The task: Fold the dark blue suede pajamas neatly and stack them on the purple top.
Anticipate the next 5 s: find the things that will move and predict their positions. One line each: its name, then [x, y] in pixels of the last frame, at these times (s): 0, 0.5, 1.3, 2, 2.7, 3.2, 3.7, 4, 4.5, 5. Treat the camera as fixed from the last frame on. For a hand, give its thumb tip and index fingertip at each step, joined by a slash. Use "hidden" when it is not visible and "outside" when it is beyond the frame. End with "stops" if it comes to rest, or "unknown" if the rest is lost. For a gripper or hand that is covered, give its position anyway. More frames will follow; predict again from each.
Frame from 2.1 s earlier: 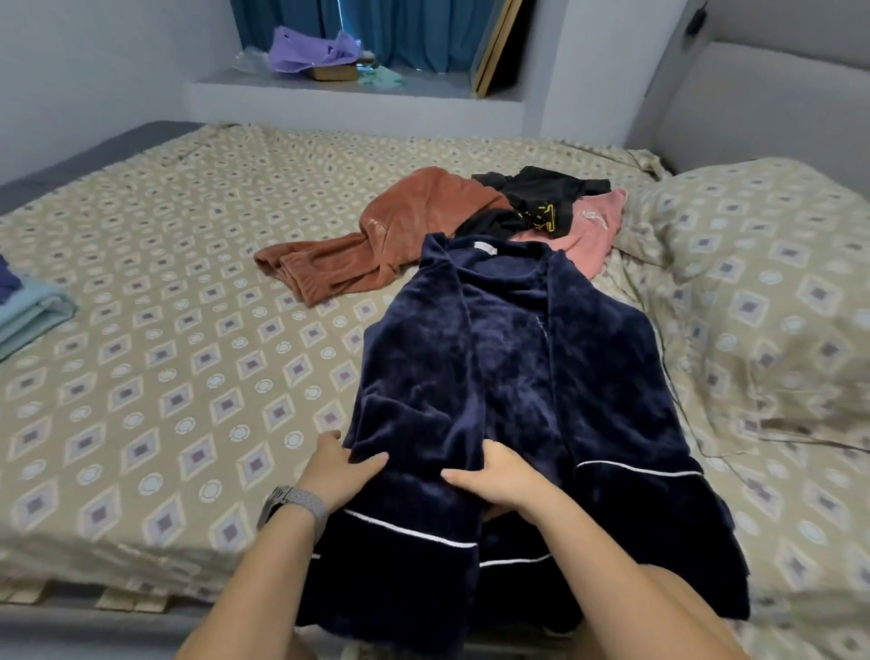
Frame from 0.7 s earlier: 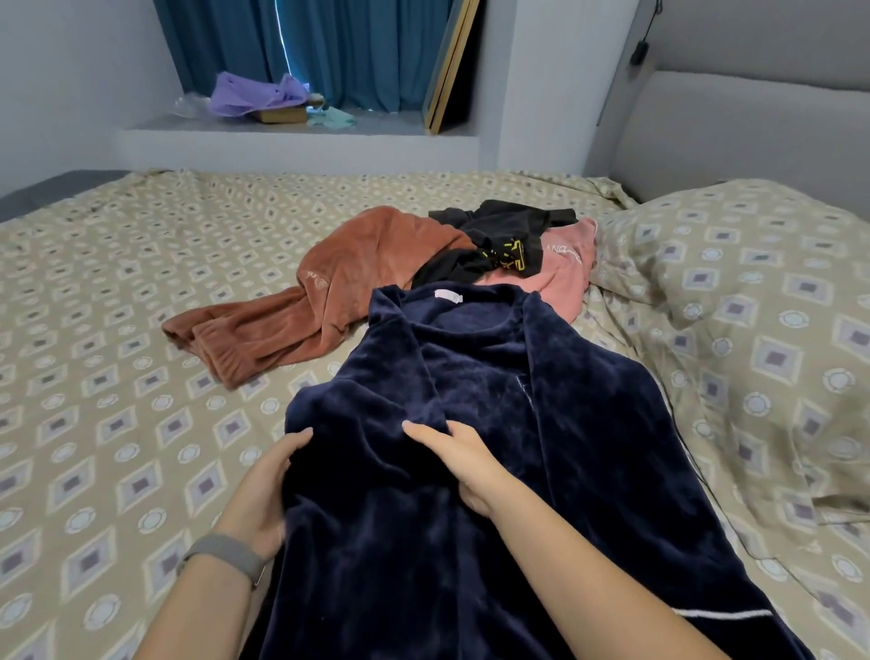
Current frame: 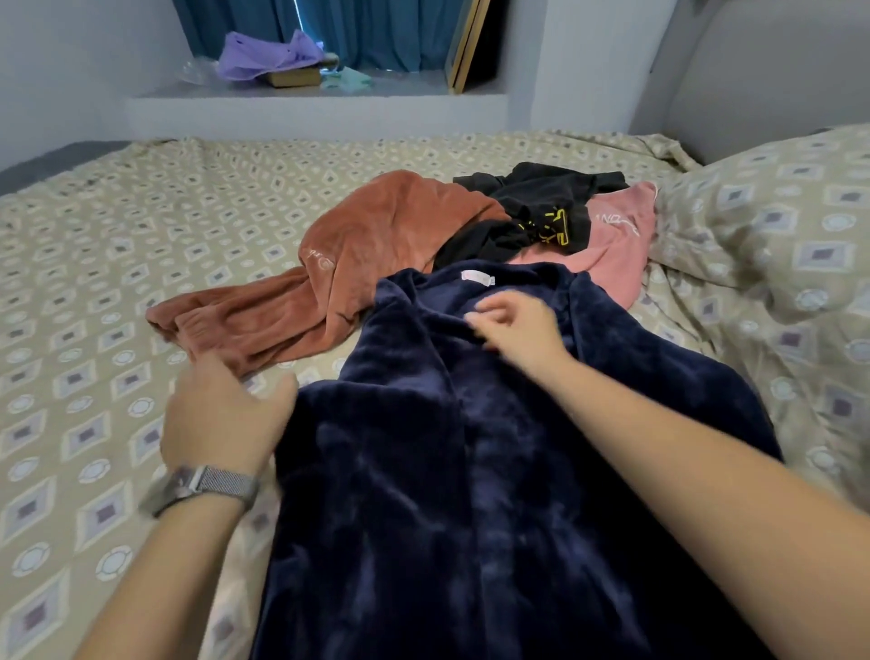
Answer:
dark blue suede pajama top: [503, 483] [517, 468] [531, 521] [559, 514] [560, 615] outside outside outside outside outside
left hand: [292, 370]/[250, 375] [421, 342]/[398, 330] [425, 390]/[362, 356] [383, 315]/[344, 312] [252, 591]/[235, 480] outside outside outside outside [302, 579]/[259, 616]
right hand: [467, 321]/[473, 314] [598, 346]/[613, 331] [615, 378]/[636, 330] [687, 299]/[716, 255] outside outside outside outside outside [783, 543]/[830, 592]

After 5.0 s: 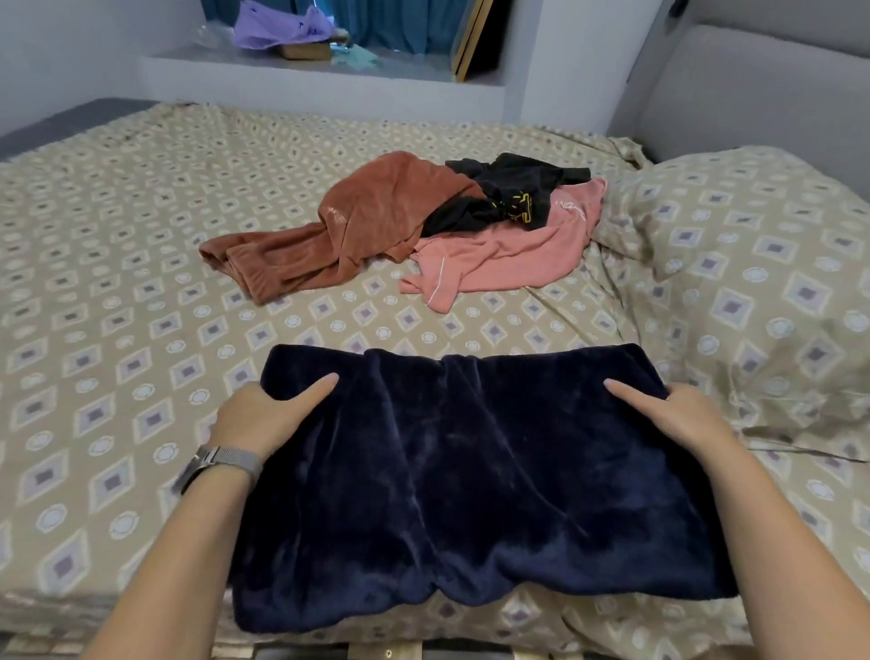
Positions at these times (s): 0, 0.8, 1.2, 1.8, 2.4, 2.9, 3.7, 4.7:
dark blue suede pajama top: [476, 479] [475, 441] [473, 440] [465, 440] [467, 445] stops
left hand: [336, 374]/[306, 404] [309, 302]/[289, 339] [361, 400]/[351, 397] [307, 495]/[295, 505] [439, 434]/[421, 374] [449, 426]/[424, 357] [339, 354]/[298, 331] [272, 450]/[291, 455]
right hand: [602, 383]/[634, 422] [609, 315]/[649, 315] [610, 431]/[621, 417] [634, 469]/[662, 443] [535, 373]/[563, 325] [503, 375]/[537, 322] [589, 355]/[635, 343] [681, 457]/[667, 493]

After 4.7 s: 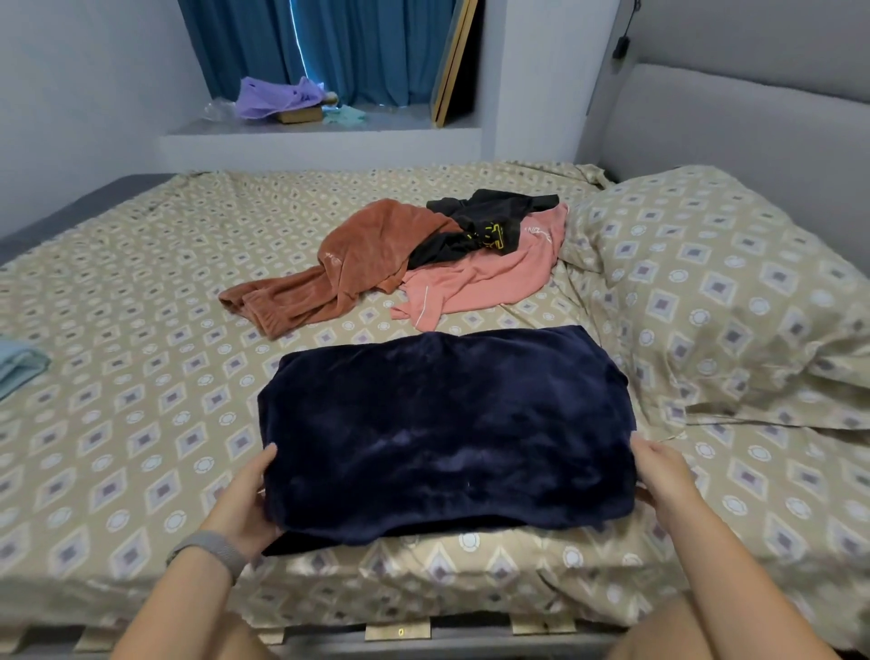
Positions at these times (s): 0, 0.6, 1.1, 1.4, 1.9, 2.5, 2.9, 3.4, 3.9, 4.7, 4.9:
dark blue suede pajama top: [449, 435] [448, 439] [453, 440] [451, 432] [447, 432] [446, 439] [446, 439] [448, 439] [408, 425] [349, 434] [354, 438]
left hand: [289, 448]/[305, 453] [290, 450]/[280, 466] [320, 355]/[294, 366] [327, 334]/[330, 358] [303, 344]/[297, 368] [396, 375]/[369, 351] [399, 401]/[388, 377] [452, 497]/[464, 488] [306, 471]/[313, 458] [278, 433]/[259, 440] [272, 442]/[248, 438]
right hand: [627, 431]/[619, 463] [628, 416]/[655, 413] [570, 327]/[583, 338] [556, 324]/[573, 354] [576, 321]/[593, 341] [507, 351]/[520, 332] [556, 369]/[594, 369] [564, 435]/[590, 442] [472, 349]/[489, 327] [243, 461]/[244, 468] [324, 366]/[340, 334]

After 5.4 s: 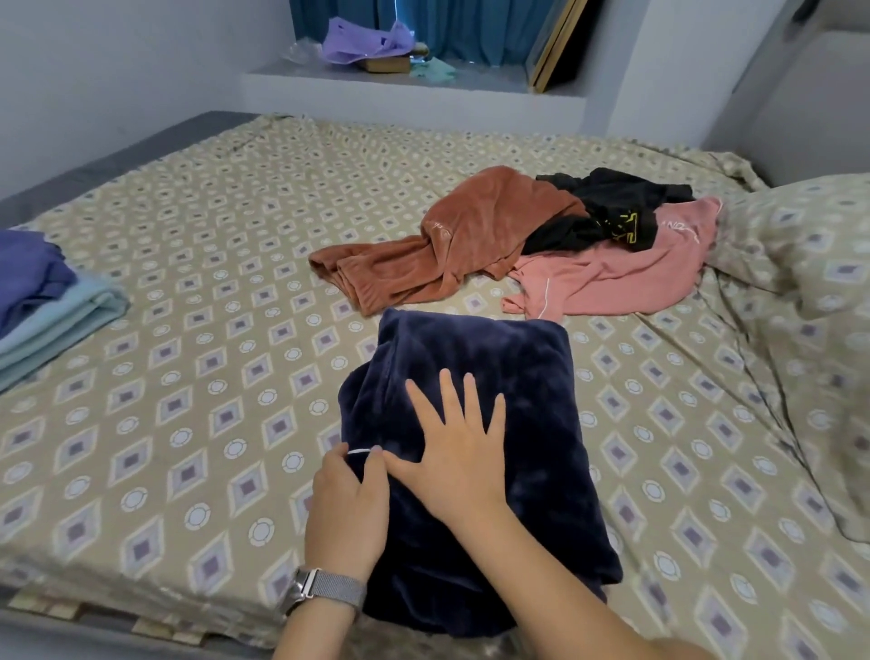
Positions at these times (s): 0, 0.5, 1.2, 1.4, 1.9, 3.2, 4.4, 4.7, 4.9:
dark blue suede pajama top: [476, 465] [476, 461] [473, 454] [460, 451] outside outside outside stops
left hand: [378, 447]/[349, 436] [446, 444]/[369, 461] [450, 422]/[440, 428] [411, 414]/[394, 416] outside outside outside outside outside
right hand: [373, 444]/[411, 372] [534, 421]/[574, 394] [508, 423]/[507, 405] [487, 417]/[494, 391] outside outside outside outside outside

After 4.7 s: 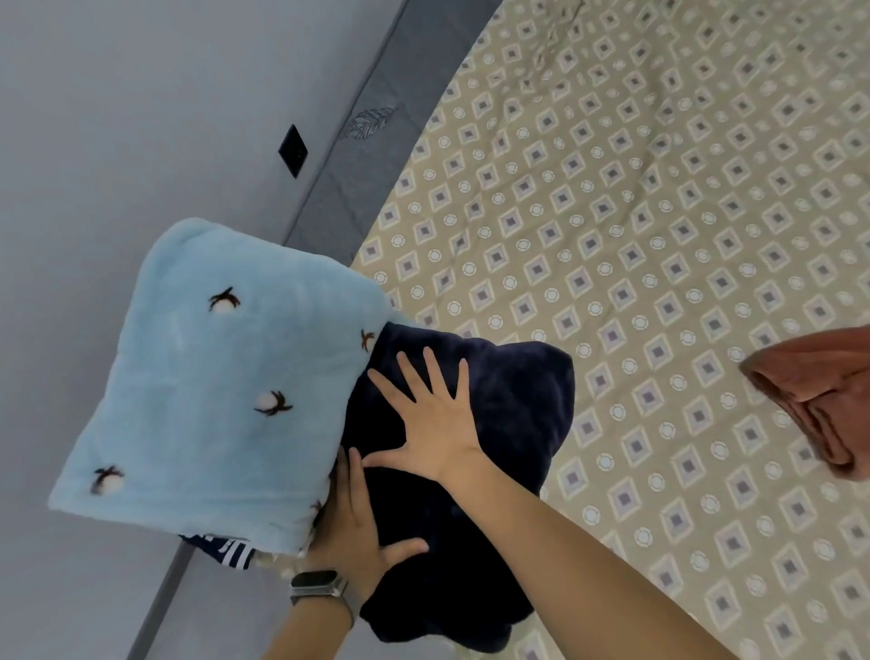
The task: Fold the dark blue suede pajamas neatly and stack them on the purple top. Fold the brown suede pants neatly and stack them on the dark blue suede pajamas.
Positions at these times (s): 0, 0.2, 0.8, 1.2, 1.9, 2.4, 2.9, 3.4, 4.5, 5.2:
brown suede pants: [825, 392] [825, 392] [825, 392] [825, 392] [825, 392] outside outside outside hidden outside
left hand: [426, 532]/[346, 444] [419, 538]/[337, 449] [416, 536]/[357, 504] [579, 546]/[562, 473] outside [864, 478]/[843, 397] outside outside unknown
right hand: [364, 454]/[375, 366] [360, 451]/[376, 363] [457, 474]/[486, 395] [673, 525]/[699, 473] outside outside outside outside unknown

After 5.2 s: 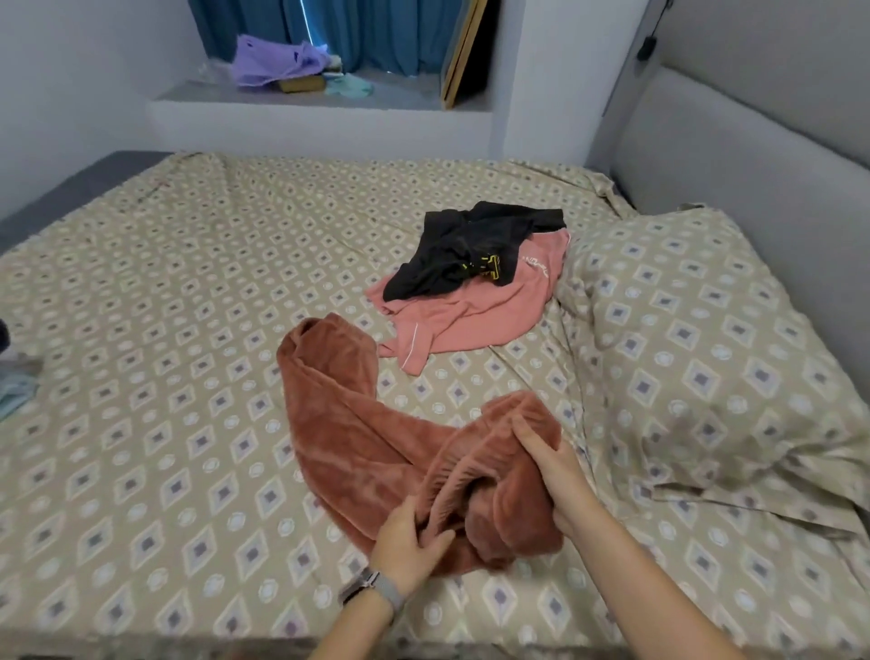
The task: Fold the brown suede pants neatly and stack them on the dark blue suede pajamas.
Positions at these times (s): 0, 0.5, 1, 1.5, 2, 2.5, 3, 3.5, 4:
brown suede pants: [415, 463] [447, 499] [451, 449] [507, 462] hidden [758, 585] [505, 302] [459, 338] [449, 392]
left hand: [456, 535]/[442, 509] [425, 492]/[424, 479] unknown
right hand: [503, 422]/[504, 417] [582, 522]/[554, 460] unknown

